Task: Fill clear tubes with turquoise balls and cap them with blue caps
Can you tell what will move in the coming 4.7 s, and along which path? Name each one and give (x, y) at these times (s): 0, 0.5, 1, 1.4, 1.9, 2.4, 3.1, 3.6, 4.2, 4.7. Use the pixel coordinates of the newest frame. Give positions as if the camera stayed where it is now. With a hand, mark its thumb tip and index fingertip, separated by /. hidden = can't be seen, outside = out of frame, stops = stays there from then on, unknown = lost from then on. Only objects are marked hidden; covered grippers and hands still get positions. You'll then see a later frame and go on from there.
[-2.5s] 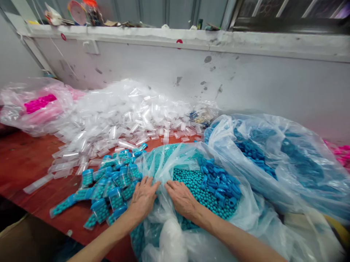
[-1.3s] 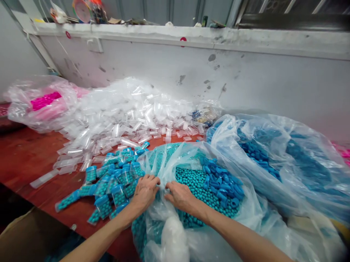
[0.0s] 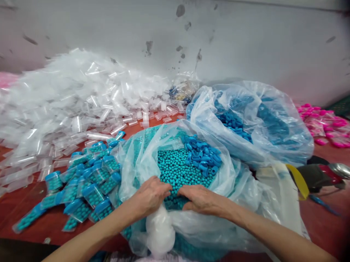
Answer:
clear tube: hidden hidden hidden (170, 172) (167, 162) (164, 155) (170, 155) (170, 152) (176, 154) (177, 150)
left hand: (169, 193)/(169, 196) (169, 208)/(169, 208) (173, 184)/(173, 184) (173, 176)/(172, 174) (173, 165)/(170, 164) (167, 157)/(168, 155) (172, 157)/(173, 152) (171, 157)/(170, 155) (179, 152)/(177, 153) (179, 148)/(177, 148)
right hand: (185, 205)/(180, 200) (186, 202)/(183, 200) (186, 182)/(186, 181) (183, 177)/(181, 172) (186, 177)/(181, 168) (192, 166)/(188, 164) (192, 158)/(187, 158) (181, 153)/(176, 152) (181, 147)/(178, 147) (178, 138)/(177, 145)

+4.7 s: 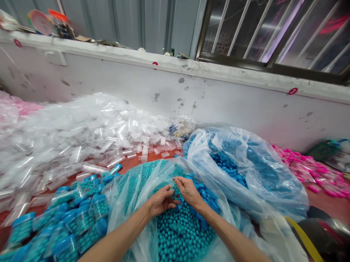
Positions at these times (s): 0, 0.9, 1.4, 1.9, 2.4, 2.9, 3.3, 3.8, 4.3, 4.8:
clear tube: (174, 191) (167, 198) (170, 200) (171, 203) (172, 203) (172, 206) (169, 207) (172, 209) (170, 212) (149, 203)
clear tube: (178, 229) hidden hidden hidden hidden hidden hidden hidden hidden (174, 222)
blue cap: hidden hidden (174, 194) (176, 195) (176, 196) (175, 198) (170, 200) (173, 199) (169, 202) (148, 195)
left hand: (176, 190)/(175, 189) (166, 192)/(163, 190) (174, 202)/(171, 198) (175, 202)/(175, 193) (176, 204)/(173, 189) (177, 205)/(177, 193) (173, 203)/(173, 195) (179, 203)/(176, 190) (175, 201)/(174, 196) (138, 200)/(141, 188)
right hand: (176, 179)/(174, 186) (181, 208)/(178, 205) (175, 195)/(168, 192) (176, 193)/(181, 198) (178, 191)/(181, 197) (176, 196)/(181, 201) (180, 206)/(179, 199) (166, 229)/(171, 190) (162, 225)/(169, 188) (178, 234)/(178, 227)

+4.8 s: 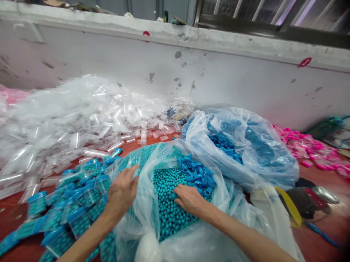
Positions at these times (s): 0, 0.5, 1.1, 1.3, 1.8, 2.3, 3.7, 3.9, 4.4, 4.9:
clear tube: (148, 180) (130, 175) (130, 175) (130, 175) (130, 175) (130, 175) hidden hidden hidden hidden
clear tube: (173, 195) (170, 191) (169, 189) (169, 188) (169, 189) (169, 194) (125, 186) hidden hidden hidden
blue cap: (146, 173) (127, 169) (127, 169) (127, 169) (127, 169) (127, 169) hidden hidden hidden hidden
blue cap: hidden (186, 173) (173, 179) (173, 178) (173, 180) (171, 184) (131, 181) hidden hidden hidden
left hand: (138, 178)/(139, 167) (175, 186)/(172, 185) (173, 185)/(173, 182) (173, 184)/(173, 178) (173, 184)/(173, 177) (176, 185)/(174, 180) (132, 185)/(133, 176) (137, 206)/(145, 194) outside outside
right hand: (176, 204)/(177, 198) (187, 178)/(184, 177) (177, 182)/(171, 182) (177, 181)/(172, 182) (180, 183)/(174, 182) (178, 191)/(172, 193) (175, 213)/(172, 208) (182, 234)/(184, 247) outside (156, 232)/(153, 229)

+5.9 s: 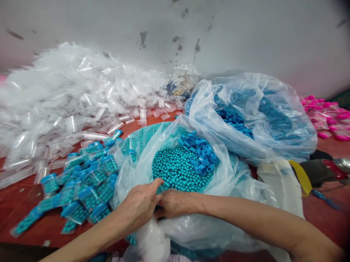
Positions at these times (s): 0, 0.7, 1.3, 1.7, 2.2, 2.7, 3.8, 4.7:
clear tube: (160, 188) (152, 180) (153, 183) (157, 191) (159, 192) (161, 166) (164, 164) (165, 164)
clear tube: hidden hidden (162, 191) (172, 181) (171, 180) hidden hidden hidden
left hand: (159, 194)/(164, 185) (157, 175)/(159, 173) (157, 180)/(158, 175) (159, 198)/(164, 193) (160, 197)/(165, 192) (162, 169)/(161, 169) (169, 155)/(167, 159) (171, 160)/(172, 158)
right hand: (155, 215)/(156, 209) (156, 212)/(152, 204) (164, 202)/(166, 200) (181, 194)/(181, 193) (184, 219)/(183, 216) (180, 162)/(177, 161) (194, 157)/(190, 159) (181, 159)/(177, 161)

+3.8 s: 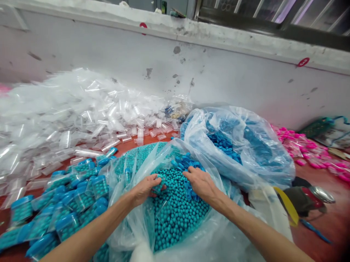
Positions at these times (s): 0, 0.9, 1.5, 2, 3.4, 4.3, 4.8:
clear tube: (159, 187) (160, 187) (160, 189) (165, 190) (165, 195) stops
blue cap: hidden hidden hidden (174, 172) (170, 186) (168, 184) (168, 184)
left hand: (164, 178)/(162, 182) (166, 183)/(167, 180) (165, 185)/(166, 181) (174, 188)/(172, 183) (171, 189)/(172, 180) (172, 188)/(171, 182) (173, 188)/(172, 183)
right hand: (188, 180)/(184, 182) (176, 182)/(172, 185) (182, 185)/(174, 182) (172, 178)/(170, 175) (176, 190)/(171, 191) (172, 187)/(170, 178) (162, 205)/(167, 179)

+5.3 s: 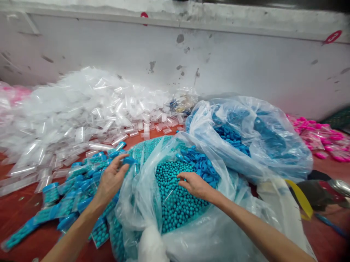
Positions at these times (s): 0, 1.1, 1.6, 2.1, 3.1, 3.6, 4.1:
clear tube: (170, 195) (172, 192) (170, 190) (172, 192) (173, 191) (170, 192) (172, 188)
blue cap: hidden hidden (191, 172) (181, 181) (177, 182) (173, 184) (173, 179)
left hand: (131, 164)/(129, 155) (175, 184)/(173, 187) (174, 185)/(174, 183) (176, 187)/(176, 184) (178, 186)/(178, 177) (176, 184)/(175, 180) (177, 181)/(176, 171)
right hand: (179, 182)/(175, 180) (183, 187)/(181, 189) (190, 176)/(189, 175) (181, 185)/(177, 179) (181, 183)/(179, 187) (180, 189)/(177, 193) (169, 206)/(173, 172)

